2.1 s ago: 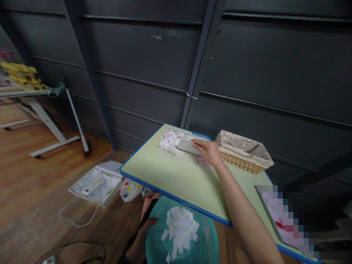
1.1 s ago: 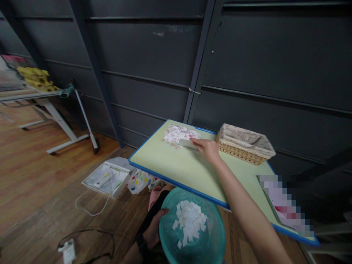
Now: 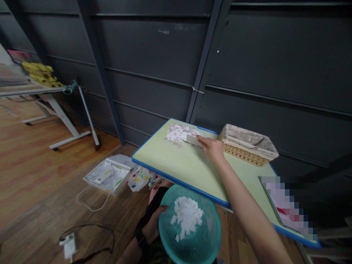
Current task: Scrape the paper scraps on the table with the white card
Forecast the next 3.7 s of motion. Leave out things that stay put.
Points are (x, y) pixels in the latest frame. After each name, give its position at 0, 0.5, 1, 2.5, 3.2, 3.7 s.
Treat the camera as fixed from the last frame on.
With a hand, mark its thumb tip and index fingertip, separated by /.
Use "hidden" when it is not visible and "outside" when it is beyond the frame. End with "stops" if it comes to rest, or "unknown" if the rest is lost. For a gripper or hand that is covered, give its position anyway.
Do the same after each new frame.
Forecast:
white card: (194, 140) (199, 141) (196, 143) (197, 147) (197, 146) (201, 147)

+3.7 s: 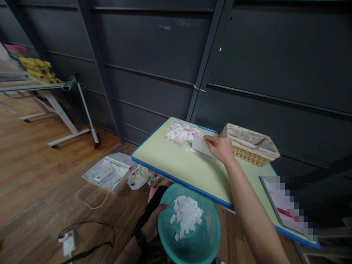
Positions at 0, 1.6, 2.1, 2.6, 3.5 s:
white card: (201, 146) (201, 150) (202, 148) (198, 148) (187, 158)
teal plastic basin: (189, 224) (190, 224) (189, 224) (181, 216) (170, 209)
small bunch of white paper scraps: (189, 150) (186, 152) (187, 152) (186, 155) (177, 164)
left hand: (168, 206)/(171, 202) (168, 205)/(171, 202) (168, 205)/(172, 204) (160, 197)/(163, 196) (147, 188)/(150, 188)
right hand: (206, 141)/(203, 138) (204, 141)/(200, 140) (205, 139)/(203, 138) (203, 141)/(201, 138) (191, 154)/(192, 156)

